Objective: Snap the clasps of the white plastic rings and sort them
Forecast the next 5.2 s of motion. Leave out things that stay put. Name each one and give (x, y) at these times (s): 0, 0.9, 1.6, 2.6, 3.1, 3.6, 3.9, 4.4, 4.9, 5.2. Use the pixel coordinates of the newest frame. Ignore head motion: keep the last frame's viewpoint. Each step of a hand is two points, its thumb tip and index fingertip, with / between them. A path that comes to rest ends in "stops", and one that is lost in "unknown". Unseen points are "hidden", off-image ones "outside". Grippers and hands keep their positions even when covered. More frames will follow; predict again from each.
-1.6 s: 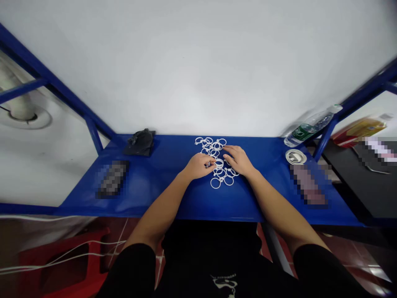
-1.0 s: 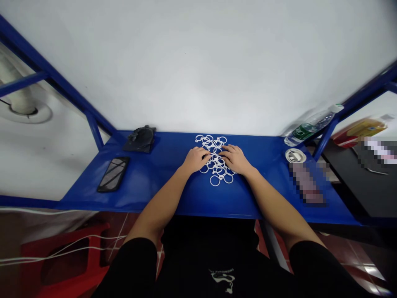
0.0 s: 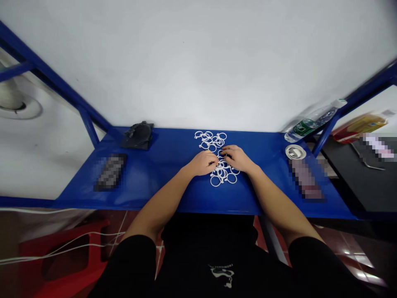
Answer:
white plastic ring: hidden hidden hidden (205, 143) (218, 153) (218, 155) (219, 156) hidden hidden hidden
white plastic ring: hidden hidden hidden hidden hidden hidden hidden (214, 149) (213, 154) (215, 158)
left hand: (217, 163)/(218, 168) (213, 156)/(214, 153) (214, 153)/(215, 153) (201, 145)/(202, 144) (219, 153)/(220, 152) (219, 153)/(218, 154) (220, 154)/(219, 155) (213, 154)/(214, 153) (215, 158)/(209, 158) (211, 155)/(212, 156)

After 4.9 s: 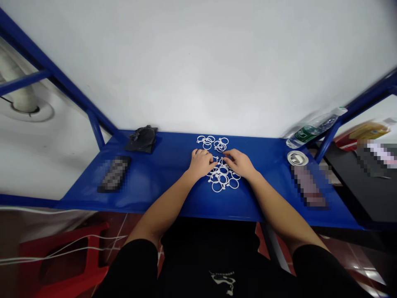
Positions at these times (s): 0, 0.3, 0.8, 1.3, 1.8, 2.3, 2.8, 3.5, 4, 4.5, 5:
white plastic ring: hidden hidden hidden hidden (208, 144) (208, 144) (208, 146) (206, 154) (219, 159) (220, 160) (222, 158)
left hand: (217, 163)/(211, 163) (213, 160)/(213, 160) (215, 156)/(216, 158) (219, 157)/(221, 156) (223, 159)/(223, 160) (212, 153)/(209, 148) (211, 155)/(210, 149) (203, 151)/(208, 151) (215, 157)/(220, 158) (223, 158)/(222, 160) (218, 158)/(220, 153)

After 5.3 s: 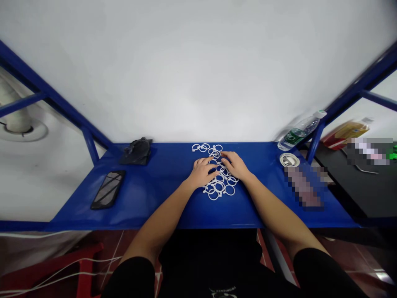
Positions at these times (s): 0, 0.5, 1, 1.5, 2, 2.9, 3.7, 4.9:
white plastic ring: (212, 152) (216, 158) (225, 157) (221, 157) (214, 166) (213, 168) hidden hidden
white plastic ring: hidden hidden hidden hidden (220, 157) (220, 157) (220, 157) (215, 168)
left hand: (218, 172)/(218, 168) (216, 171)/(216, 170) (214, 168)/(214, 171) stops
right hand: (222, 160)/(219, 153) (216, 166)/(213, 163) (223, 161)/(224, 157) (221, 158)/(220, 159) (216, 166)/(211, 166) (216, 164)/(213, 166) (220, 163)/(216, 159) (216, 167)/(213, 166)

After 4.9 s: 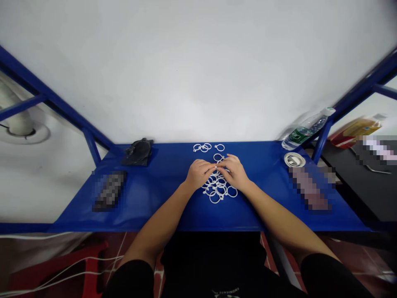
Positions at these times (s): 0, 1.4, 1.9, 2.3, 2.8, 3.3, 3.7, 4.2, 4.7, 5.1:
white plastic ring: (218, 157) (214, 162) (212, 166) (215, 169) hidden hidden hidden hidden hidden hidden
white plastic ring: (220, 147) (220, 147) (220, 147) (220, 147) (221, 148) (224, 150) (222, 152) (215, 165) (215, 166) hidden
left hand: (216, 167)/(216, 167) (213, 164)/(214, 160) (216, 167)/(216, 161) (216, 168)/(219, 164) (215, 167)/(216, 164) (215, 167)/(216, 164) (215, 164)/(216, 158) (214, 164)/(216, 164) (214, 164)/(216, 165) (201, 156)/(199, 148)
right hand: (218, 168)/(215, 167) (221, 163)/(219, 163) (220, 166)/(218, 167) (219, 167)/(216, 167) (221, 151)/(218, 147) (223, 153)/(221, 150) (224, 156)/(221, 155) (218, 165)/(212, 161) (218, 164)/(215, 164) (224, 161)/(220, 160)

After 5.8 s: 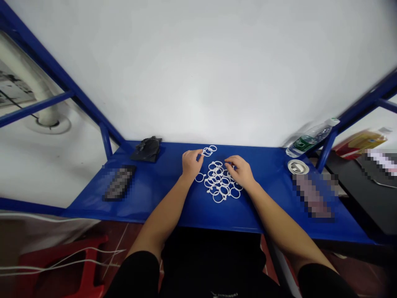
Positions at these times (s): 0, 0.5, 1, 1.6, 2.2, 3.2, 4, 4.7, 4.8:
white plastic ring: (202, 153) (218, 165) (219, 168) hidden hidden hidden hidden hidden hidden
white plastic ring: (208, 151) (208, 151) (208, 151) (208, 150) (204, 156) (219, 166) (220, 167) hidden hidden
left hand: (202, 154)/(203, 151) (219, 165)/(221, 161) (221, 166)/(219, 168) (209, 156)/(210, 153) (207, 160)/(206, 157) (220, 165)/(221, 166) (220, 164)/(219, 166) (221, 164)/(216, 153) (220, 164)/(217, 154)

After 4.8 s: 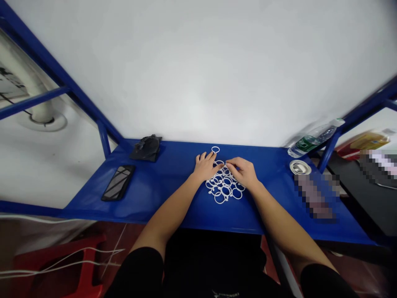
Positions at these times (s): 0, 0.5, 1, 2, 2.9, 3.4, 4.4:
pile of white plastic rings: (225, 184) (225, 184) (225, 184) (225, 184) (222, 180) (219, 170) (222, 174)
white plastic ring: (215, 149) (215, 149) (225, 153) (223, 168) hidden hidden hidden
left hand: (222, 163)/(218, 154) (222, 163)/(218, 155) (222, 159)/(221, 152) (226, 167)/(226, 165) (220, 201)/(220, 167) (217, 184)/(217, 161) (218, 184)/(220, 167)
right hand: (227, 164)/(224, 163) (217, 154)/(211, 153) (232, 152)/(230, 151) (226, 164)/(223, 164) (223, 198)/(222, 167) (216, 182)/(213, 159) (223, 173)/(218, 167)

